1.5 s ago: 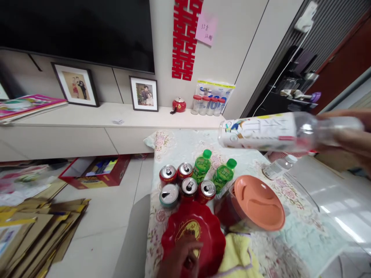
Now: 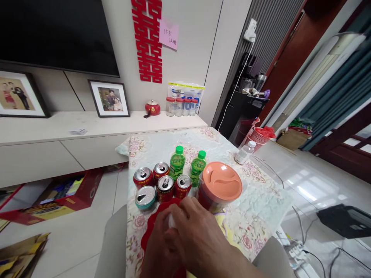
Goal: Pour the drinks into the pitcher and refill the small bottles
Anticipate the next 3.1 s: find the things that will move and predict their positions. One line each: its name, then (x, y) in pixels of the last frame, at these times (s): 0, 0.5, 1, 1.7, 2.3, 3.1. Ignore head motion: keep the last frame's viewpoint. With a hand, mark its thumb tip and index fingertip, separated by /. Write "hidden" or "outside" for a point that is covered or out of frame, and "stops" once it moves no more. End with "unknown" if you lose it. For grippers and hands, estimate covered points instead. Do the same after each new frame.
clear plastic bottle with white label: (168, 227) (166, 230) (174, 235) (171, 232) (173, 226) (177, 223)
white bottle cap: (172, 222) (170, 225) (204, 221) (236, 217) (231, 221) hidden
left hand: (180, 231)/(174, 210) (180, 213)/(173, 201) (181, 228)/(170, 213) (182, 234)/(168, 209) (184, 233)/(170, 206) (184, 236)/(173, 208)

